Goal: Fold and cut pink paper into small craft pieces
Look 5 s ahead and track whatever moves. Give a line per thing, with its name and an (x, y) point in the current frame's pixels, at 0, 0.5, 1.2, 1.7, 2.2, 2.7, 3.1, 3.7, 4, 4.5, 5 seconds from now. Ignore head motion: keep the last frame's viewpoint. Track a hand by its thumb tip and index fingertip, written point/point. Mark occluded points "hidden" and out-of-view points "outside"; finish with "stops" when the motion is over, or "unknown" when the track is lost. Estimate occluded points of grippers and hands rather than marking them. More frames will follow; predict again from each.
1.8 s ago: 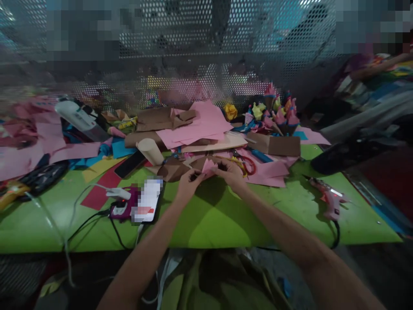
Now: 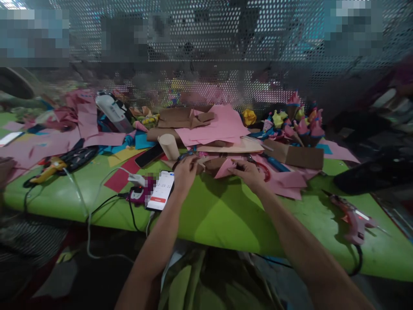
small folded pink paper: (225, 169) (229, 161) (234, 161) stops
beige paper roll: (169, 146) (169, 146) (169, 146) (169, 146) (188, 153) (209, 160) (218, 166) (214, 169) (209, 166) (202, 166) (198, 165)
left hand: (194, 163)/(197, 158) (171, 167)/(175, 160) (209, 170)/(210, 170) (172, 146)/(150, 138) unknown
right hand: (228, 169)/(230, 169) (232, 165)/(233, 153) (234, 165)/(231, 154) (232, 166)/(229, 156) (231, 167)/(228, 157) (227, 169)/(222, 158) (223, 171)/(222, 159) (244, 157)/(242, 159) (290, 141)/(282, 139) unknown

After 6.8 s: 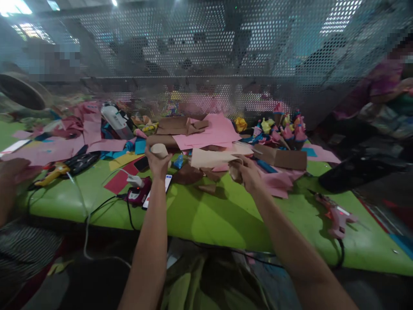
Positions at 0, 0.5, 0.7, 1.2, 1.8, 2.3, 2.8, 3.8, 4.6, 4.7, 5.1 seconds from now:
beige paper piece: (226, 167) (219, 166) (222, 177) (259, 155) (243, 162) (229, 162) (222, 170) (224, 168) (247, 153) (245, 152) (244, 154)
crumpled beige paper scrap: hidden hidden hidden (178, 171) (180, 152) (178, 152) (179, 157) stops

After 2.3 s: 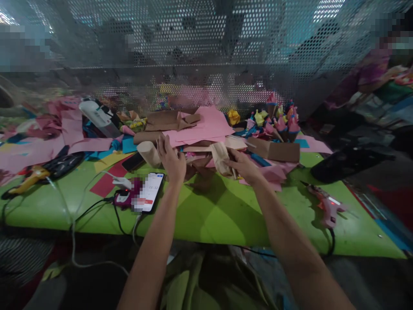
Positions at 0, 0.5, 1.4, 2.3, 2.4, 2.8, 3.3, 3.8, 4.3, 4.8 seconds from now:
beige paper piece: (221, 158) (215, 167) (216, 165) (240, 148) (238, 147) (237, 150) (226, 160) (218, 168) (215, 168) (214, 168)
left hand: (178, 152)/(169, 135) (198, 163)/(201, 159) (206, 167)/(211, 165) unknown
right hand: (222, 163)/(218, 150) (223, 158)/(219, 155) (219, 163)/(212, 159) (238, 148)/(240, 155) (231, 152)/(236, 159) (230, 151)/(236, 160) (222, 160)/(221, 145) (223, 159)/(226, 154) (226, 161)/(229, 148) (229, 162)/(232, 160)

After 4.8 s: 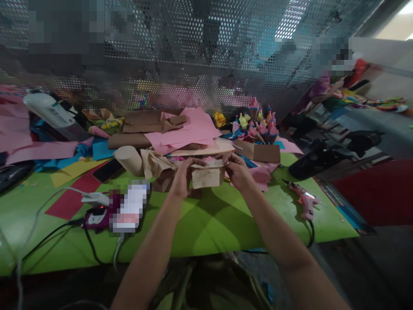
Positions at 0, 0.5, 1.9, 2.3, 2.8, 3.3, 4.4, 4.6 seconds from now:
beige paper piece: (207, 174) (209, 169) (206, 165) (209, 167) (208, 165) (207, 163) (214, 165) (221, 162)
brown paper cone: (194, 194) (194, 194) (194, 194) (194, 194) (194, 194) (194, 194) (194, 194) (197, 186)
left hand: (194, 161)/(203, 166) (204, 167)/(203, 156) (199, 165)/(197, 159) (203, 165)/(200, 158) (197, 166)/(198, 163) (201, 165)/(199, 159) (209, 169)/(206, 165) (209, 183)/(204, 172)
right hand: (222, 167)/(225, 165) (215, 165)/(213, 158) (227, 155)/(218, 151) (215, 165)/(217, 162) (220, 165)/(219, 162) (218, 167)/(216, 155) (208, 172)/(208, 163) (216, 162)/(217, 160)

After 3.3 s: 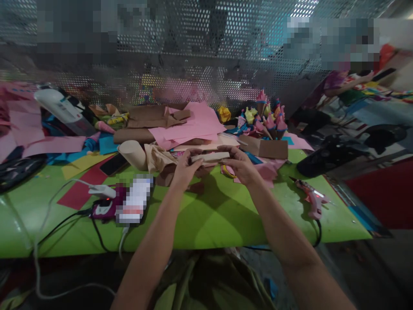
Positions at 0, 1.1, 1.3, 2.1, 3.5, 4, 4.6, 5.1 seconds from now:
beige paper piece: (210, 158) (217, 160) (224, 157) (240, 154) (229, 166) (234, 175) (216, 182) (214, 171)
brown paper cone: (197, 187) (197, 187) (199, 181) (203, 169) (207, 172) (205, 173) stops
left hand: (203, 160)/(201, 153) (211, 164)/(208, 160) (211, 178)/(207, 167) (206, 179)/(206, 165) (215, 182)/(215, 167) (215, 183)/(212, 173) (211, 181)/(210, 173) (216, 182)/(211, 175)
right hand: (221, 162)/(219, 149) (211, 167)/(211, 158) (219, 157)/(221, 155) (233, 155)/(233, 151) (216, 167)/(219, 167) (221, 175)/(219, 173) (215, 185)/(207, 180) (217, 171)/(213, 176)

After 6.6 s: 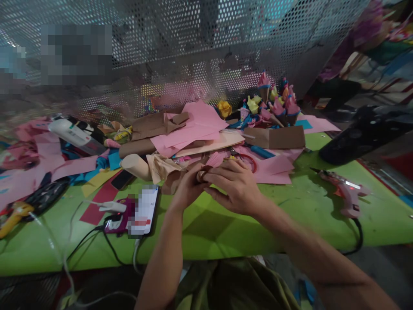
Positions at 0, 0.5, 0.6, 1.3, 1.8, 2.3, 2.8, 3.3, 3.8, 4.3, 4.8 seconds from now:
brown paper cone: (201, 176) (202, 175) (202, 175) (204, 174) (205, 176) (204, 174) (210, 169) (211, 167) (212, 161) (213, 159) (210, 165)
right hand: (206, 187)/(201, 181) (208, 185)/(203, 177) (209, 184)/(205, 176) (207, 188)/(204, 182) (206, 190)/(204, 184) (206, 188)/(205, 181) (216, 165)/(216, 171) (210, 170)/(209, 172) (217, 161)/(216, 164) (216, 162)/(211, 163) (212, 169)/(209, 170)

